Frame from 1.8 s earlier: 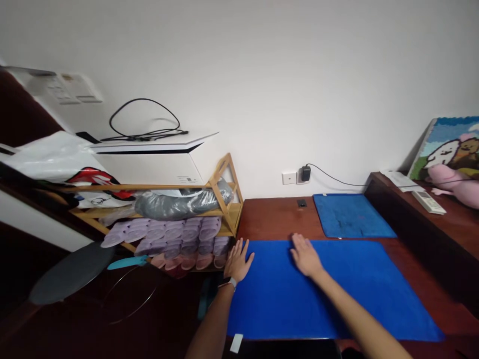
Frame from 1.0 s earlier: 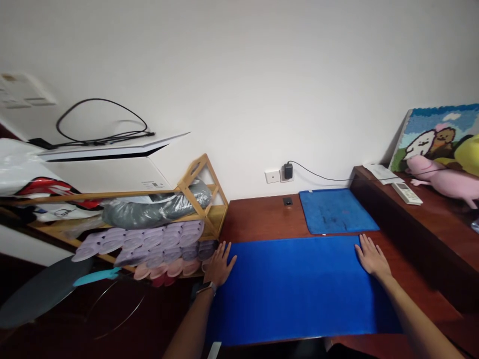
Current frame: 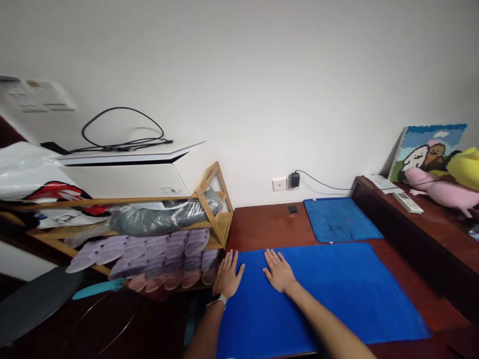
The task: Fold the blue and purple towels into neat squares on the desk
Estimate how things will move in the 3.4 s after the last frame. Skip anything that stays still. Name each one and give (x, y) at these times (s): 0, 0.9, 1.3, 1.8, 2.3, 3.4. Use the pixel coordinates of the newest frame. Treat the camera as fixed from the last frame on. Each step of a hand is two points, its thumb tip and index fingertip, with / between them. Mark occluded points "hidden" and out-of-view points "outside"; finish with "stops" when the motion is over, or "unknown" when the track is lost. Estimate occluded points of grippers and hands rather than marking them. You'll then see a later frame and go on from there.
left hand: (242, 264)/(236, 251) (240, 264)/(235, 250) (246, 260)/(245, 247) (250, 261)/(248, 248) (249, 260)/(247, 246) (249, 302)/(250, 282)
right hand: (265, 267)/(266, 252) (362, 251)/(364, 241) (310, 253)/(307, 239) (334, 256)/(332, 244) (360, 251)/(360, 241) (391, 290)/(388, 274)

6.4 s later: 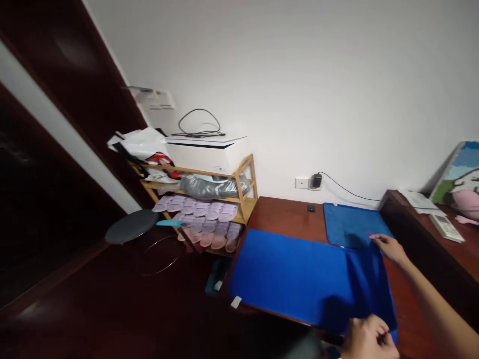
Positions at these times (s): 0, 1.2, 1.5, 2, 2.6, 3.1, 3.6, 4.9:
royal blue towel with white tag: (311, 279) (264, 276) (270, 279) (263, 286) outside (314, 341) (325, 316) (327, 280)
left hand: (387, 340)/(383, 328) (224, 297)/(231, 296) (227, 300)/(235, 298) (220, 276)/(221, 278) (220, 294)/(226, 281) (239, 256)/(240, 231) (245, 232)/(247, 221) (278, 280)/(282, 282)
right hand: (371, 238)/(368, 239) (251, 233)/(247, 233) (259, 230)/(256, 230) (318, 245)/(316, 240) (427, 328)/(398, 292) (452, 315)/(427, 282) outside/(469, 281) (320, 211)/(313, 209)

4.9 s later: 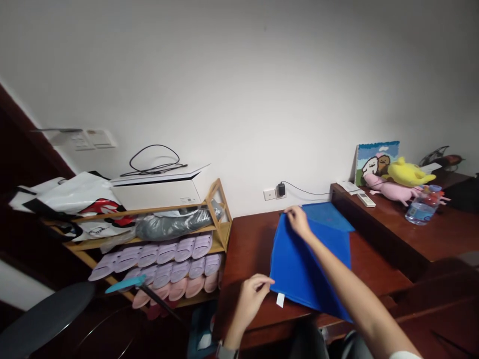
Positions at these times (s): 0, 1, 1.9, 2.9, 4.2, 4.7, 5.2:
royal blue towel with white tag: (307, 264) (282, 275) stops
left hand: (271, 282)/(275, 284) (245, 314)/(248, 313) (274, 253)/(272, 244) (262, 253)/(263, 242) (256, 258)/(251, 249) (302, 250)/(300, 242) (258, 257)/(254, 248)
right hand: (289, 213)/(283, 213) (308, 272)/(308, 262) (299, 250)/(299, 241) stops

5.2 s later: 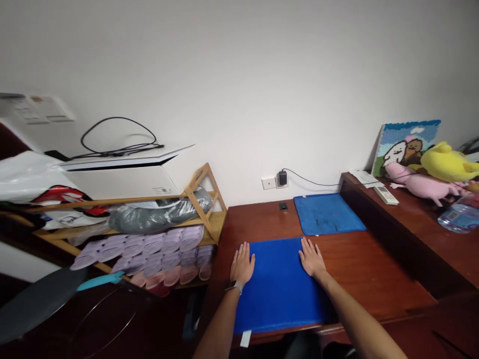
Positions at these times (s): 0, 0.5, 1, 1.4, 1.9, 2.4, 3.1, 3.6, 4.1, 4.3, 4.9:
left hand: (252, 254)/(248, 243) (253, 253)/(248, 240) (305, 274)/(300, 258) (246, 284)/(238, 269) (248, 285)/(247, 269) (292, 293)/(285, 273) (246, 304)/(241, 283) (296, 290)/(293, 269) (247, 293)/(239, 276) stops
right hand: (301, 249)/(302, 239) (302, 265)/(304, 251) (304, 267)/(302, 252) (304, 265)/(304, 252) (310, 290)/(311, 272) (310, 290)/(311, 272) (307, 292)/(310, 273) (307, 292)/(309, 273) (308, 293)/(311, 273) (308, 292)/(312, 274) (302, 265)/(305, 251)

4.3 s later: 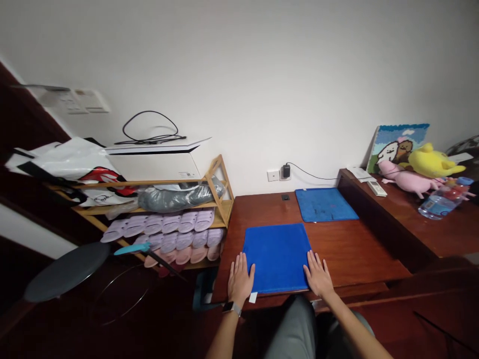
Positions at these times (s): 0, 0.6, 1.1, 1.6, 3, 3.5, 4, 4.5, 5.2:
royal blue towel with white tag: (278, 257) (278, 257) (278, 257) (278, 257) (278, 257) (278, 257) (275, 265) (299, 337) (346, 276)
left hand: (253, 264)/(245, 251) (252, 266)/(245, 252) (297, 243)/(293, 231) (254, 241)/(249, 232) (252, 232)/(248, 223) (244, 301)/(248, 286) (235, 300)/(247, 300) (220, 288)/(228, 290) (281, 239)/(287, 250)
right hand: (305, 265)/(308, 252) (300, 244)/(303, 234) (302, 245)/(303, 235) (300, 242)/(302, 233) (297, 232)/(299, 223) (313, 295)/(305, 280) unknown

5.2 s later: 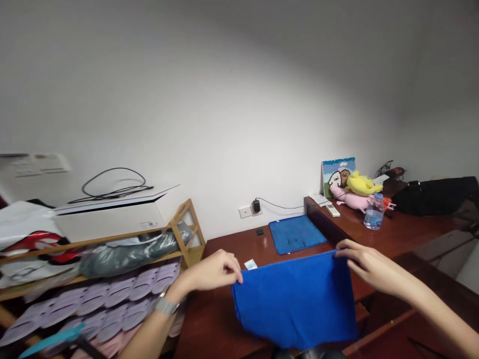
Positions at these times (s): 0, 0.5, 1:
royal blue towel with white tag: (297, 301) (292, 209) (294, 229)
left hand: (238, 277)/(244, 287) (270, 204)/(269, 209) (283, 251)/(283, 250)
right hand: (345, 259)/(333, 259) (311, 196)/(311, 199) (322, 241)/(319, 242)

